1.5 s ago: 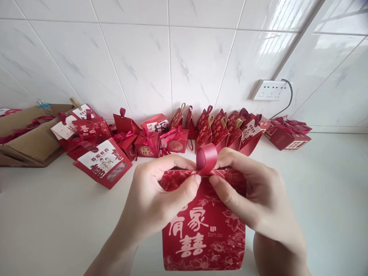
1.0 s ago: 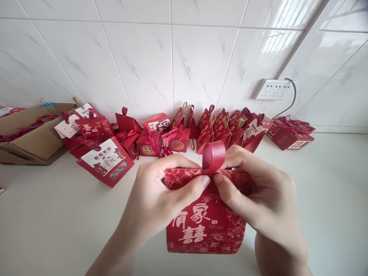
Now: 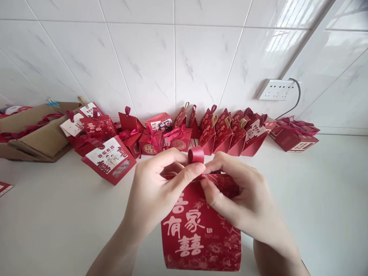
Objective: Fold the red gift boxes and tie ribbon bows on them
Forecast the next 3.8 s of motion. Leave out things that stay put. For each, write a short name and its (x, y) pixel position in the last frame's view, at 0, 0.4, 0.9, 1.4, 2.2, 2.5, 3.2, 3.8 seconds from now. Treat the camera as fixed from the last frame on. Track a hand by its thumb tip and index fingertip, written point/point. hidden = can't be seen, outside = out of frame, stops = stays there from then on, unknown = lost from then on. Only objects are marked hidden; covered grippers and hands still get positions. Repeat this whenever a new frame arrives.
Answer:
red floral gift box with ribbon loop: (201, 219) (203, 219) (199, 212) (208, 215) (209, 218) (207, 218) (212, 223) (209, 216)
left hand: (202, 163)/(198, 169) (201, 161)/(198, 173) (193, 158)/(186, 183) (195, 162)/(195, 186) (197, 164)/(197, 189) (202, 168)/(200, 192) (217, 184)/(212, 179) (205, 173)/(207, 166)
right hand: (205, 182)/(204, 183) (203, 179)/(205, 185) (196, 179)/(203, 176) (205, 187)/(213, 188) (215, 185)/(217, 188) (207, 190)/(216, 190) (215, 187)/(224, 188) (218, 180)/(215, 175)

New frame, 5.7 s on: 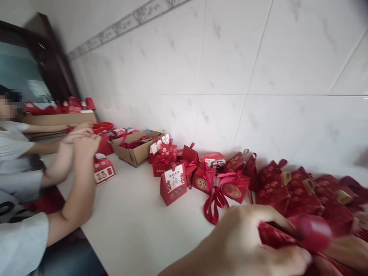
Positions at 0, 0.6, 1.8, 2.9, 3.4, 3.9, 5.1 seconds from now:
red floral gift box with ribbon loop: (293, 253) outside outside outside outside outside outside
left hand: (316, 266)/(307, 242) (325, 265)/(305, 234) (300, 236)/(287, 231) (301, 239)/(306, 249) (301, 239)/(300, 239) (302, 239)/(293, 255) (340, 275)/(304, 197)

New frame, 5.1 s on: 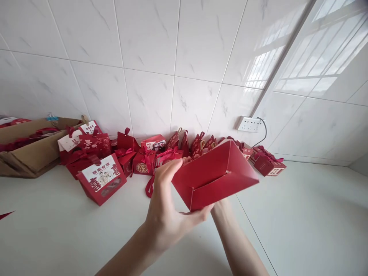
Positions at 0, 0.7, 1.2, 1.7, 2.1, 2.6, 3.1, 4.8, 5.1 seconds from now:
red floral gift box with ribbon loop: (214, 175) (247, 200) (224, 196) (191, 151) (205, 162) (209, 161) (224, 171) hidden hidden
left hand: (206, 197)/(183, 158) (210, 218)/(228, 241) (221, 221)/(241, 212) (186, 186)/(162, 142) (181, 166)/(193, 167) (185, 180)/(189, 165) (187, 204)/(190, 173) outside outside

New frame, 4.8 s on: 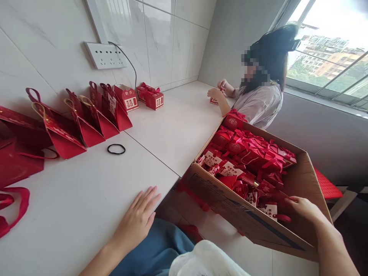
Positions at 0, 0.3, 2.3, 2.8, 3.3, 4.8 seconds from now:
red window gift box with bride-and-groom card: hidden hidden hidden outside outside (26, 267)
left hand: (151, 210)/(163, 194) (151, 210)/(163, 194) (93, 220)/(92, 210) unknown

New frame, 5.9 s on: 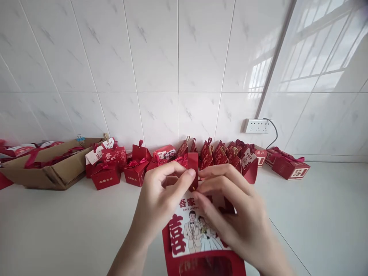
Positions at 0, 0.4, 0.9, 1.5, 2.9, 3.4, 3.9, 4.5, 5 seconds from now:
red window gift box with bride-and-groom card: (201, 234) (198, 236) (196, 228) (200, 231) (209, 226) (210, 228) (211, 228) (210, 227) (205, 225)
left hand: (193, 171)/(187, 189) (192, 173)/(188, 191) (192, 172)/(188, 183) (193, 173)/(191, 183) (201, 186)/(200, 190) (201, 187)/(193, 201) (202, 185)/(199, 192) (197, 172)/(189, 195) (203, 183)/(202, 191)
right hand: (199, 190)/(199, 195) (200, 195)/(196, 194) (203, 194)/(190, 188) (204, 192)/(197, 186) (210, 182)/(209, 192) (209, 186)/(209, 195) (208, 185)/(207, 191) (206, 181)/(212, 194) (208, 177)/(211, 175)

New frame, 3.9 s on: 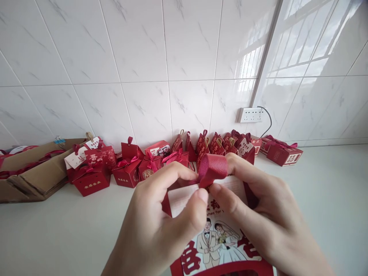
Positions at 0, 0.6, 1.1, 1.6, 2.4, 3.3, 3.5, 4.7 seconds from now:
red window gift box with bride-and-groom card: (217, 236) (217, 236) (210, 233) (213, 240) (207, 226) (217, 236) (217, 236) (220, 233)
left hand: (203, 185)/(200, 193) (197, 169)/(188, 199) (204, 182)/(203, 191) (212, 190)/(213, 200) (186, 164)/(178, 190) (198, 175)/(192, 204) (196, 174)/(189, 207) (198, 184)/(196, 196)
right hand: (212, 184)/(211, 192) (208, 178)/(217, 195) (211, 174)/(214, 170) (210, 178)/(214, 183) (203, 175)/(199, 170) (205, 184)/(213, 190) (205, 186)/(213, 190) (209, 181)/(215, 186)

